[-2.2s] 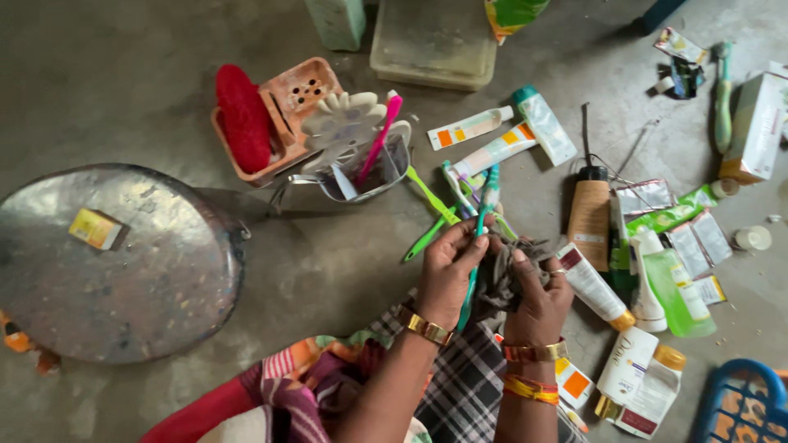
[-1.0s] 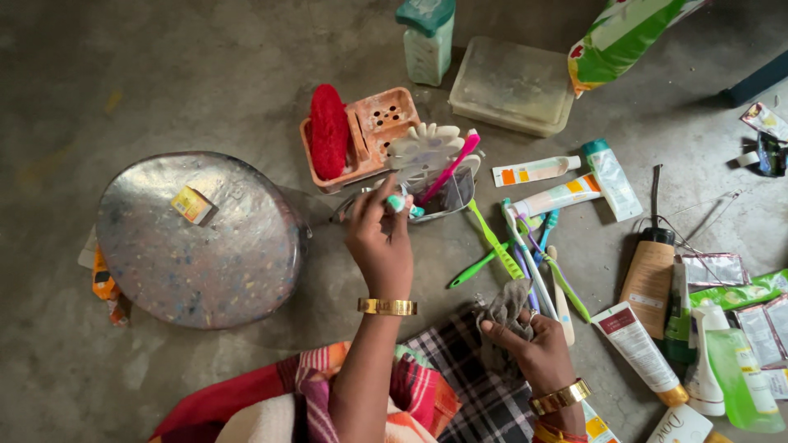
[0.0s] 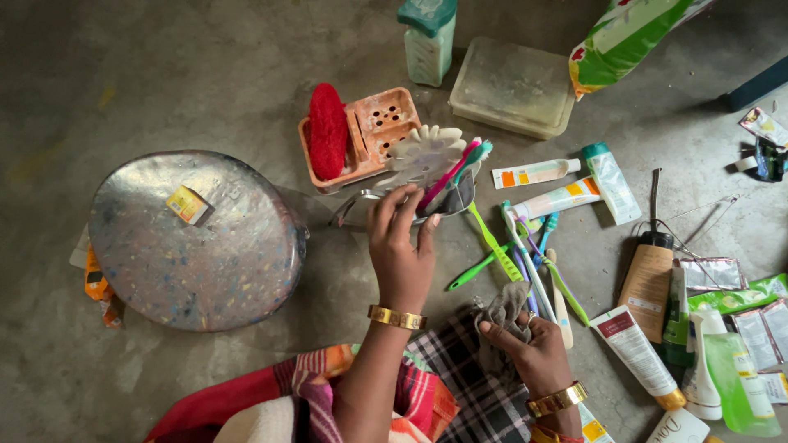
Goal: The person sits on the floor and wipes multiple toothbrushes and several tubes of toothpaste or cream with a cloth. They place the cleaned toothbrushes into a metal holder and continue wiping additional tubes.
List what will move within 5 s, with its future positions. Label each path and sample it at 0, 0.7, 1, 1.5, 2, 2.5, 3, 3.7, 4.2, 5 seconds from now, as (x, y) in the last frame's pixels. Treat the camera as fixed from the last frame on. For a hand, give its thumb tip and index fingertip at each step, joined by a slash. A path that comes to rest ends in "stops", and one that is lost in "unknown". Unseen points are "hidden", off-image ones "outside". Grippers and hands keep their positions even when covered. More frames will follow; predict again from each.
grey cloth: (502, 322) (549, 323) (566, 315) (576, 332) (557, 329) (526, 321) (521, 316) (514, 314) stops
lime green toothbrush with yellow bristles: (494, 241) (491, 231) (549, 255) (535, 360) (560, 330) (520, 291) (505, 266) (382, 197) (430, 198) hidden
left hand: (435, 216)/(421, 191) (508, 286)/(503, 268) (530, 303)/(532, 277) (543, 375)/(532, 366) (537, 358)/(528, 339) (526, 273)/(529, 271) (518, 260)/(522, 260) (368, 192)/(363, 174) (401, 197)/(374, 172) (434, 215)/(447, 198)
right hand: (486, 328)/(491, 326) (557, 306)/(565, 317) (590, 312)/(591, 305) (636, 320)/(645, 309) (588, 312)/(588, 301) (515, 313)/(522, 310) (513, 324)/(520, 308) (526, 323)/(536, 308) (523, 325)/(534, 309) (520, 326)/(529, 310)

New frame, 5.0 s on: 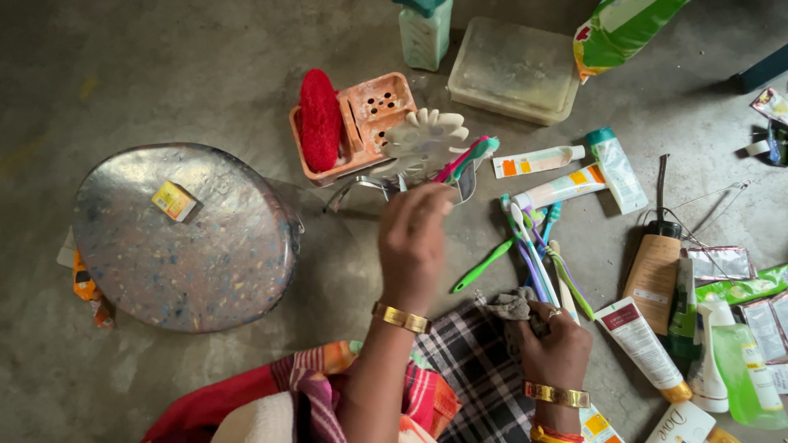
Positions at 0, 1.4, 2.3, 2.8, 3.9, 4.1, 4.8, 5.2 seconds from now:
grey cloth: (511, 308) (505, 309) (552, 303) (537, 302) (532, 294) (534, 296) (540, 294) (525, 311)
teal toothbrush: (473, 160) (473, 160) (443, 239) (425, 185) (435, 137) (439, 144) (445, 157) (445, 157)
lime green toothbrush with yellow bristles: hidden (406, 178) (368, 265) (358, 244) (341, 168) (359, 158) (373, 164) (373, 164)
toothbrush holder with scalloped back: (428, 158) (442, 178) (417, 221) (384, 194) (397, 136) (402, 143) (407, 151) (407, 151)
white toothbrush with teal and pink accents: (533, 253) (533, 253) (533, 253) (533, 253) (533, 253) (533, 253) (533, 253) (509, 275)
left hand: (435, 208)/(449, 190) (411, 188)/(374, 156) (514, 227)/(502, 222) (482, 230)/(466, 215) (409, 188)/(409, 186) (404, 188)/(416, 184) (476, 234)/(471, 209) (507, 274)/(497, 268)
right hand: (523, 319)/(533, 302) (514, 317)/(526, 304) (557, 310)/(574, 301) (545, 304)/(562, 295) (536, 304)/(554, 296) (537, 304)/(556, 296) (538, 307)/(563, 289) (538, 316)/(549, 305)

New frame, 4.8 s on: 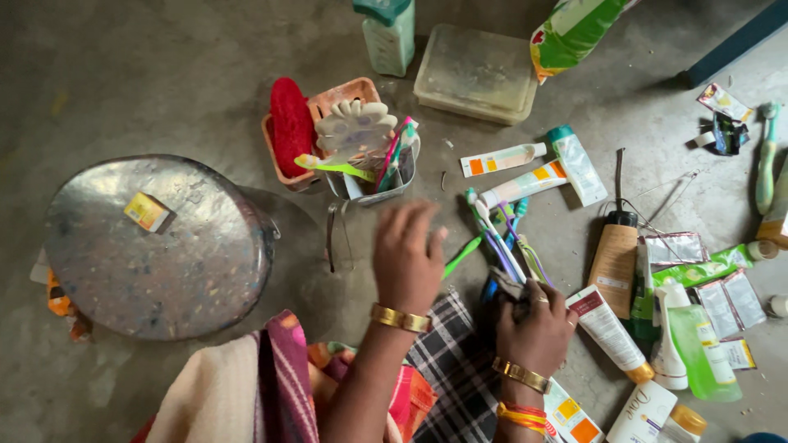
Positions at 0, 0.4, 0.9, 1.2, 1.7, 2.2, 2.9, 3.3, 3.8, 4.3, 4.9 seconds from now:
grey cloth: (510, 289) (496, 307) (500, 317) (518, 314) (485, 339) (479, 345) (470, 347) (471, 340) (465, 340) (465, 339) (513, 324)
lime green toothbrush with yellow bristles: (335, 167) (335, 167) (335, 167) (335, 167) (335, 167) (338, 172) (393, 148) stops
white toothbrush with teal and pink accents: (500, 241) (480, 272) (478, 264) (485, 267) (498, 274) (469, 266) (462, 265) (468, 261) (295, 185) (338, 184) (347, 194)
left hand: (440, 232)/(433, 208) (477, 271)/(468, 266) (482, 248)/(489, 237) (489, 254)/(501, 240) (500, 262)/(511, 261) (344, 185)/(293, 169) (395, 213)/(389, 163) (451, 226)/(437, 222) (286, 180)/(283, 174) (335, 188)/(312, 171) (431, 205)/(400, 195)
right hand: (508, 302)/(531, 283) (510, 311)/(519, 299) (499, 330)/(508, 311) (537, 304)/(538, 295) (477, 314)/(488, 323) (470, 331)/(478, 339) (461, 330)/(465, 333) (465, 325)/(468, 327) (453, 328)/(468, 340) (451, 328)/(470, 341) (519, 308)/(532, 311)

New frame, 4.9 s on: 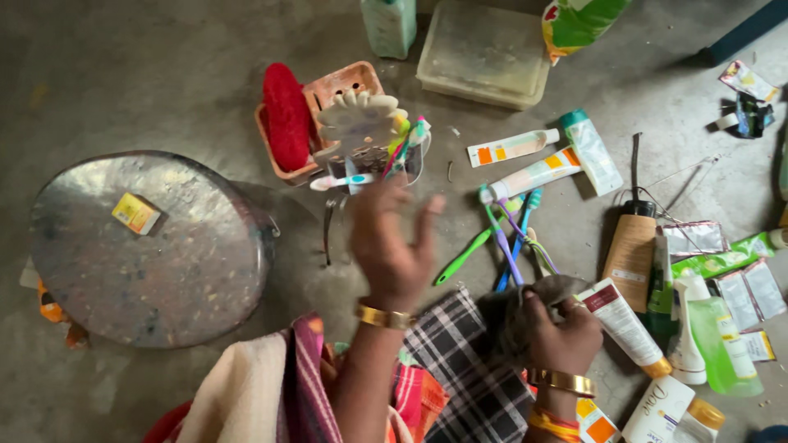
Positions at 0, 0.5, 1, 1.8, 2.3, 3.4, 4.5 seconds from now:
grey cloth: (523, 314) (519, 286) (505, 293) (530, 297) (526, 304) (584, 329) (498, 327)
lavender and green toothbrush: (504, 242) (501, 226) (470, 243) (477, 286) (479, 267) stops
purple and lime toothbrush: (529, 242) (529, 242) (529, 242) (542, 246) (490, 247) (442, 275) (503, 250)
left hand: (440, 195)/(406, 185) (465, 237)/(457, 227) (463, 226)/(467, 224) (475, 249)/(466, 230) (464, 216)/(471, 212) (419, 212)/(426, 198) (500, 239)/(508, 226)
right hand: (530, 297)/(543, 299) (516, 297)/(538, 279) (502, 307)/(518, 288) (539, 300)/(566, 275) (532, 304)/(542, 274) (653, 321)/(625, 306) (499, 303)/(492, 301)

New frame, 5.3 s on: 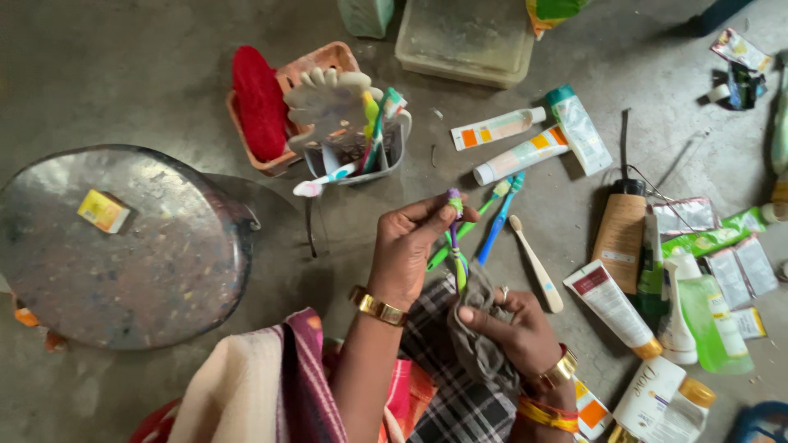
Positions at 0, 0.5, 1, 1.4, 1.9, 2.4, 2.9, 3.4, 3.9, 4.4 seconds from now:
grey cloth: (483, 332) (470, 327) (466, 336) (465, 332) (458, 335) (461, 329) (493, 328) (510, 311) (530, 303) (551, 310)
purple and lime toothbrush: (456, 244) (281, 146) (349, 164) (376, 159) (391, 166) (389, 147) stops
blue toothbrush: (500, 219) (500, 219) (500, 219) (500, 219) (500, 219) (500, 219) (500, 219) (512, 214) (567, 265) (598, 280)
left hand: (452, 210)/(464, 200) (239, 167)/(218, 140) (346, 170)/(337, 143) (373, 173)/(365, 145) (381, 180)/(367, 175) (391, 187)/(386, 167) (411, 185)/(402, 172) (487, 244)/(477, 245) (510, 319)/(511, 312) (538, 333)/(533, 332)
right hand: (468, 317)/(466, 310) (452, 334)/(464, 342) (451, 330)/(459, 337) (447, 328)/(454, 334) (444, 327)/(468, 336) (445, 323)/(464, 334) (499, 295)/(503, 302) (521, 278)/(533, 297) (550, 270)/(555, 258) (593, 281)/(597, 283)

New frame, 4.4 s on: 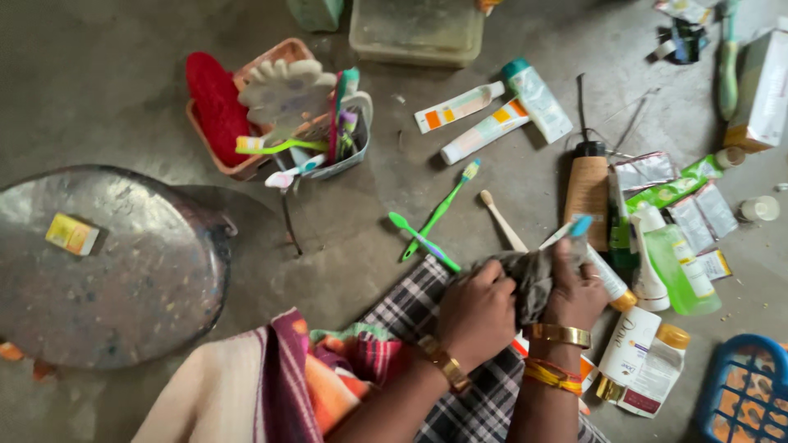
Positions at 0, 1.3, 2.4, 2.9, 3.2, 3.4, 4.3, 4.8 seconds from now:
grey cloth: (523, 277) (474, 292) (496, 293) (484, 276) (487, 286) (493, 317) (496, 307) (490, 327)
lavender and green toothbrush: (425, 242) (425, 242) (425, 242) (425, 242) (425, 242) (457, 271) (506, 237) (479, 231)
blue toothbrush: (560, 240) (423, 235) (455, 176) (499, 207) stops
bright green toothbrush: (441, 209) (441, 209) (436, 186) (457, 182) (414, 166) (386, 181) (493, 191) (437, 157)
left hand: (511, 299)/(507, 299) (424, 202)/(439, 209) (429, 211)/(436, 208) (453, 218)/(455, 203) (428, 202)/(427, 186) (402, 199)/(406, 180) (488, 243)/(492, 245) (444, 210)/(445, 207)
right hand: (559, 242)/(563, 245) (454, 286)/(459, 289) (508, 262)/(511, 272) (496, 266)/(498, 251) (472, 295)/(481, 275) (480, 308)/(476, 306) (482, 279)/(486, 268) (473, 312)/(476, 316)

